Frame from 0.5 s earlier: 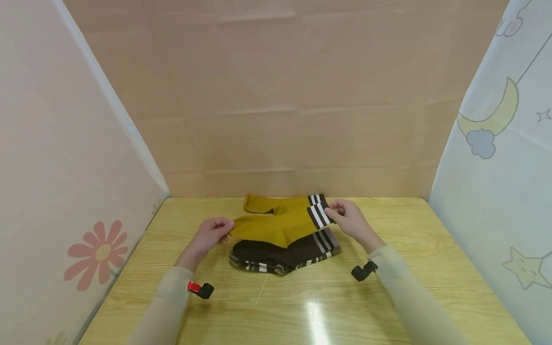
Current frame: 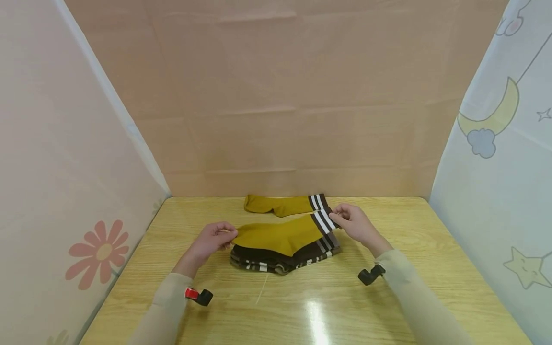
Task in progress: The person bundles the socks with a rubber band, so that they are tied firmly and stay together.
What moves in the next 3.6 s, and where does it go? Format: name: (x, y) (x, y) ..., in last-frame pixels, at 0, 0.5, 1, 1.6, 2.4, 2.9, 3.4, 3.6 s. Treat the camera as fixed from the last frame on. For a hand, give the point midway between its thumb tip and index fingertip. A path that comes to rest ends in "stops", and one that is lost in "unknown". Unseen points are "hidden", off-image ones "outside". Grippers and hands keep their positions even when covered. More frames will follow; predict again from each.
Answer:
mustard yellow sock with striped cuff: (285, 237) (287, 243) stops
left hand: (238, 236) (240, 242) (242, 245) (243, 246) (243, 247) (243, 241) (244, 228) (245, 225)
right hand: (335, 218) (337, 226) (336, 232) (336, 236) (336, 238) (338, 230) (339, 224) (337, 221)

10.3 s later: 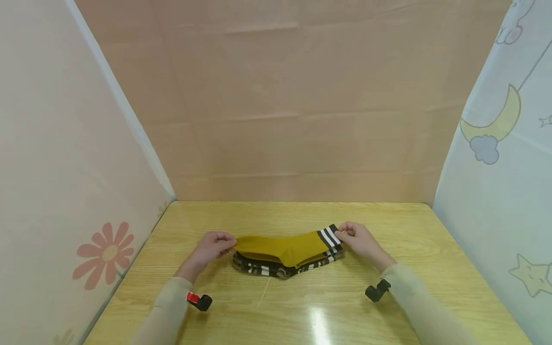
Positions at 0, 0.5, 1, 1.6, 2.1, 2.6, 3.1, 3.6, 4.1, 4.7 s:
mustard yellow sock with striped cuff: (289, 248) (289, 250) (289, 250) (290, 250) (297, 253) (280, 251) (278, 251) (278, 251) (276, 252) (272, 253)
left hand: (238, 244) (240, 250) (240, 252) (255, 229) (305, 236) (320, 245) (319, 247) (319, 252) (320, 253) (318, 257)
right hand: (341, 236) (342, 239) (341, 240) (343, 236) (344, 236) (358, 225) (371, 220) (362, 226) (344, 231) (333, 237)

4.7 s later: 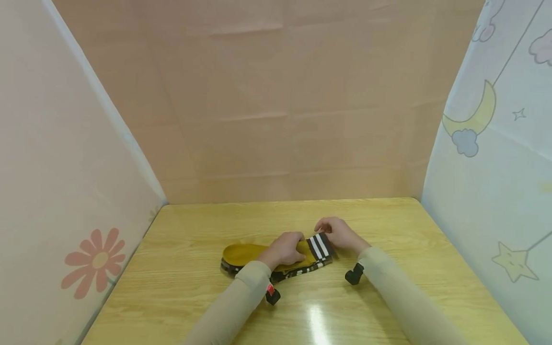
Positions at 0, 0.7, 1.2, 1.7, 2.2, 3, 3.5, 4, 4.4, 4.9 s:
thin rubber band: hidden hidden hidden hidden (308, 234) (313, 223) (322, 218) (327, 220) (331, 224) (332, 230)
left hand: (310, 254) (309, 257) (310, 254) (310, 256) (311, 258) (314, 249) (315, 245) (314, 238) stops
right hand: (324, 234) (310, 241) (310, 239) unknown

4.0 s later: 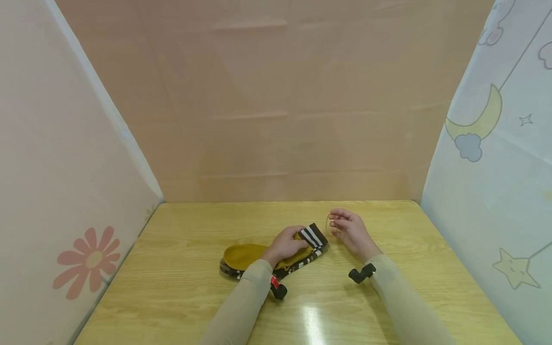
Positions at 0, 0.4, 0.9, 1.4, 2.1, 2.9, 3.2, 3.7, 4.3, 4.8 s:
mustard yellow sock with striped cuff: (263, 252) (262, 252) (261, 252) (261, 252) (261, 251) (261, 251) (260, 251) (261, 251) (279, 259) (281, 258)
thin rubber band: (329, 221) (332, 226) (333, 233) (340, 239) (343, 235) (327, 234) (324, 234) hidden hidden hidden
right hand: (337, 217) (340, 222) (342, 229) (343, 232) (347, 227) (326, 233) (318, 230) (305, 237) (305, 239) (309, 240)

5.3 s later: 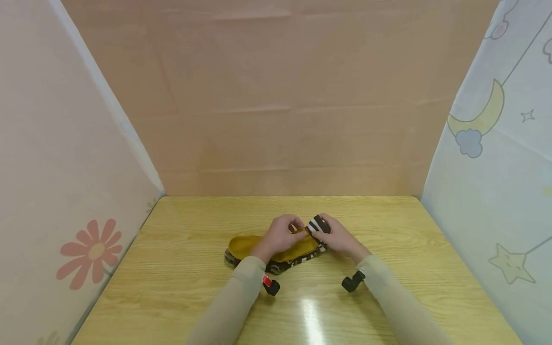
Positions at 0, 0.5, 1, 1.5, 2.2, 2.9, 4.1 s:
mustard yellow sock with striped cuff: (287, 253) (273, 245) (272, 244) (269, 244) (268, 242) (264, 242) (263, 242)
left hand: (311, 235) (327, 244) (319, 236) (309, 225) (316, 238) (309, 235) (310, 236)
right hand: (317, 228) (324, 226) (325, 225) (320, 225) (314, 224) (313, 239) (328, 253)

